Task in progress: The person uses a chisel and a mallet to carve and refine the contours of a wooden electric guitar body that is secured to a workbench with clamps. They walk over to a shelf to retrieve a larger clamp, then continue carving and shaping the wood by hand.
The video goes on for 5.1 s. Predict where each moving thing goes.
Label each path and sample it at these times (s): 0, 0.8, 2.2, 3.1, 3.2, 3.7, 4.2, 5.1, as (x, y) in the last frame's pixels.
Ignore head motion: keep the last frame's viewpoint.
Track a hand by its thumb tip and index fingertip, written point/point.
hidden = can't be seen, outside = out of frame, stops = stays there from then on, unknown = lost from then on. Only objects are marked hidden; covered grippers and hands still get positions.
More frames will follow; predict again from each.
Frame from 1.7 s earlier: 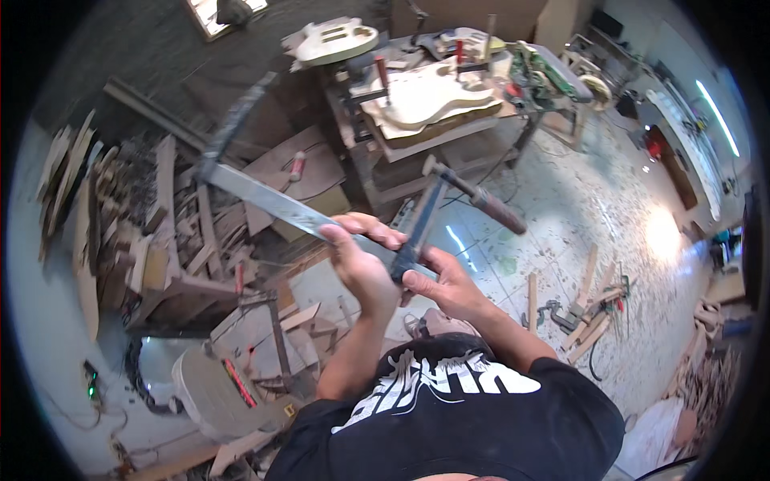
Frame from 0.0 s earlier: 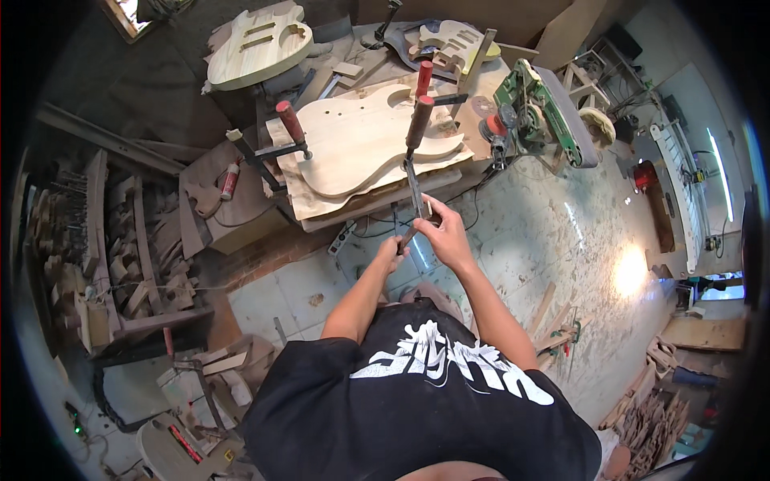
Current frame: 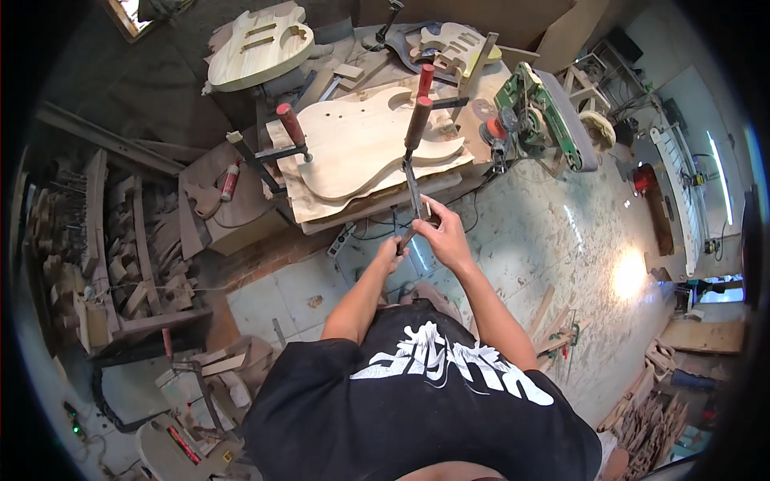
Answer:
F-clamp with brown red-tipped handle: (413, 189) (402, 182) (402, 181) (401, 176) (403, 176) (403, 177) (403, 178) (410, 183)
left hand: (400, 236)/(405, 239) (399, 216)/(405, 213) (397, 214)/(406, 213) (401, 211)/(407, 211) (401, 211)/(407, 211) (402, 210)/(408, 210) (400, 210)/(405, 211) (409, 115)/(397, 123)
right hand: (416, 222)/(419, 197) (408, 207)/(410, 187) (393, 137)/(390, 117) (389, 131)/(393, 107) (398, 129)/(390, 111) (404, 125)/(399, 118) (408, 138)/(411, 114) (407, 203)/(406, 171)

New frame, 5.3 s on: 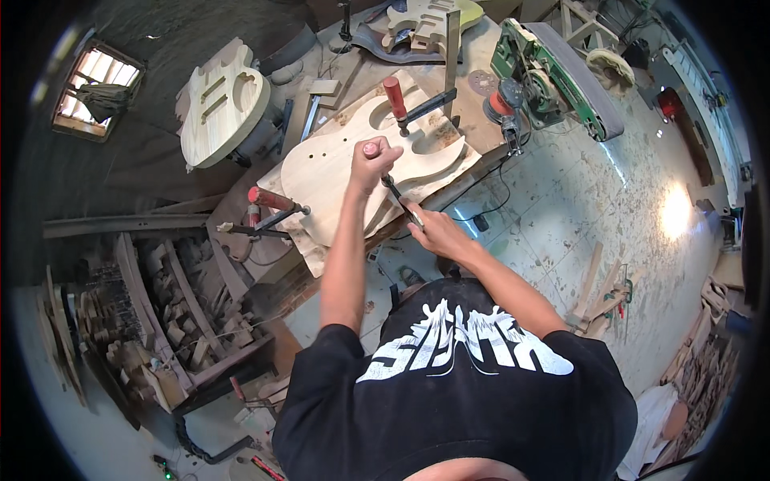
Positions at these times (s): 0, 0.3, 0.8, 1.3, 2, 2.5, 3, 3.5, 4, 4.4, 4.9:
left hand: (393, 142)/(377, 157) (394, 141)/(385, 158) (394, 154)/(380, 161) (390, 170)/(372, 166) (394, 176)/(379, 170) (393, 148)/(381, 165) (384, 140)/(383, 163) (386, 173)/(368, 170) (384, 158)/(368, 168) (365, 145)/(370, 169) (386, 172)/(369, 176)

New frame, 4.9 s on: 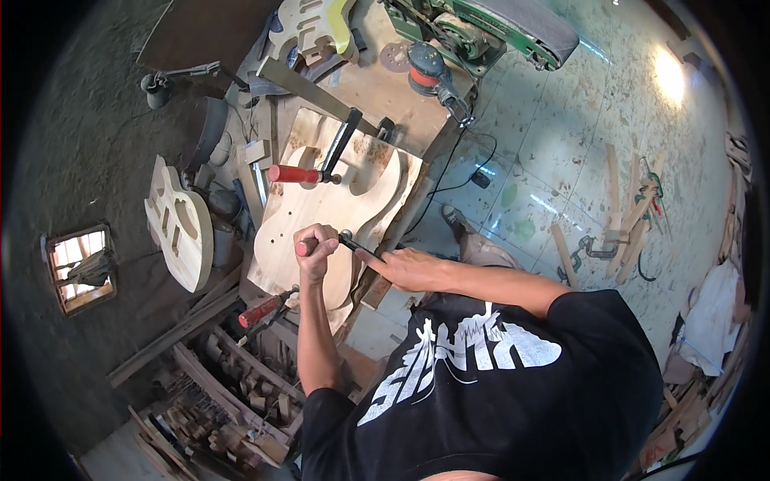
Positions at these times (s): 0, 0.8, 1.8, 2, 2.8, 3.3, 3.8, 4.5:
left hand: (333, 238)/(322, 247) (342, 243)/(331, 254) (327, 232)/(333, 244) (327, 231)/(334, 248) (313, 224)/(326, 240) (342, 244)/(325, 248) (321, 217)/(324, 235) (319, 212)/(326, 229)
right hand: (390, 273)/(363, 246) (403, 279)/(369, 251) (406, 280)/(371, 253) (405, 280)/(370, 254) (398, 276)/(365, 248) (396, 279)/(361, 247) (393, 271)/(363, 243) (403, 256)/(371, 239)

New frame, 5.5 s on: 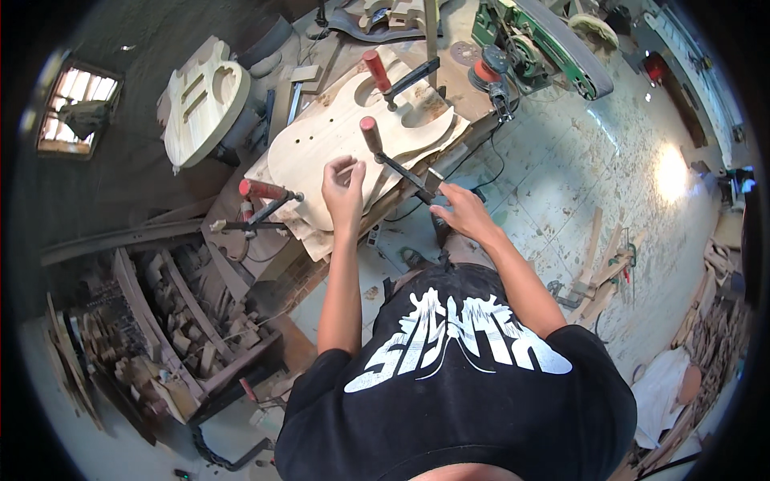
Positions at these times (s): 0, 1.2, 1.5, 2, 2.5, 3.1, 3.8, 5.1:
left hand: (363, 164)/(354, 160) (332, 249)/(336, 250) (404, 301)/(405, 300) (455, 368)/(457, 369) (411, 412)/(411, 408) outside outside outside
right hand: (435, 210)/(437, 179) (481, 221)/(475, 207) (510, 208)/(506, 196) (494, 245)/(492, 231) (464, 298)/(461, 284) (364, 336)/(365, 333) (337, 406)/(338, 401) (359, 392)/(360, 388)

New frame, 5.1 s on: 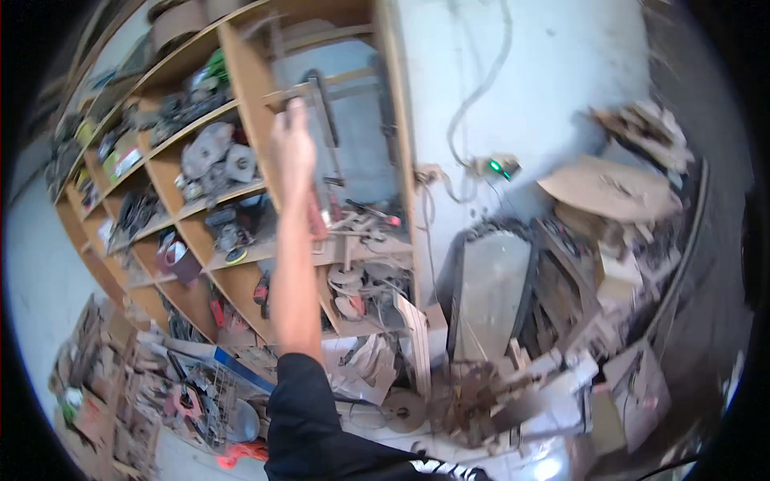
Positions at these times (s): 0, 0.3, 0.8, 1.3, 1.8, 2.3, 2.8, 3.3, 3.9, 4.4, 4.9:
rusty F-clamp with worn red handle: (307, 168) (405, 265) (602, 460) hidden hidden hidden hidden hidden hidden hidden hidden
left hand: (293, 101)/(303, 116) (283, 120)/(298, 108) unknown
right hand: (511, 479)/(511, 479) outside outside unknown

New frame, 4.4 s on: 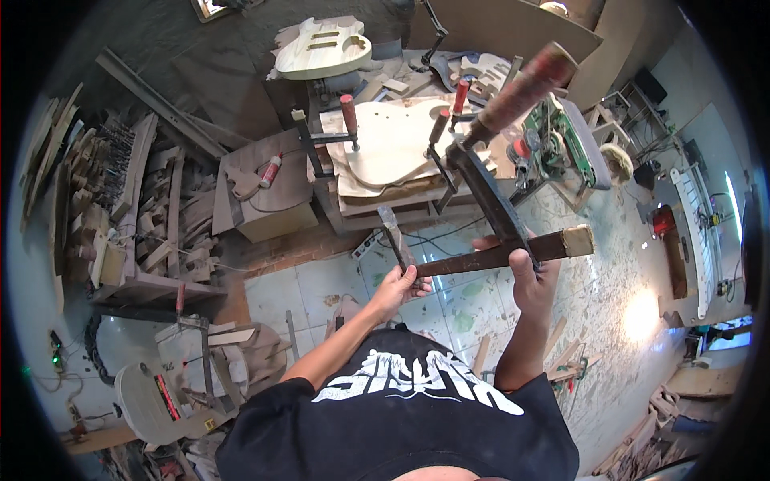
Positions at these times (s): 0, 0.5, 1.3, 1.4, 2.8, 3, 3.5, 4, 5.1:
rusty F-clamp with worn red handle: (493, 255) (519, 132) (423, 3) (419, 15) (401, 83) (402, 83) (407, 90) (413, 91) (416, 100)
left hand: (412, 263)/(421, 270) (435, 171)/(445, 180) (395, 226)/(398, 239) (399, 225)/(401, 237) (392, 236)/(396, 236) stops
right hand: (516, 249)/(499, 220) (586, 90)/(546, 90) outside outside (386, 59)/(388, 64) (388, 60)/(391, 66) (394, 66)/(396, 72) (397, 68)/(400, 72) (398, 73)/(402, 78)

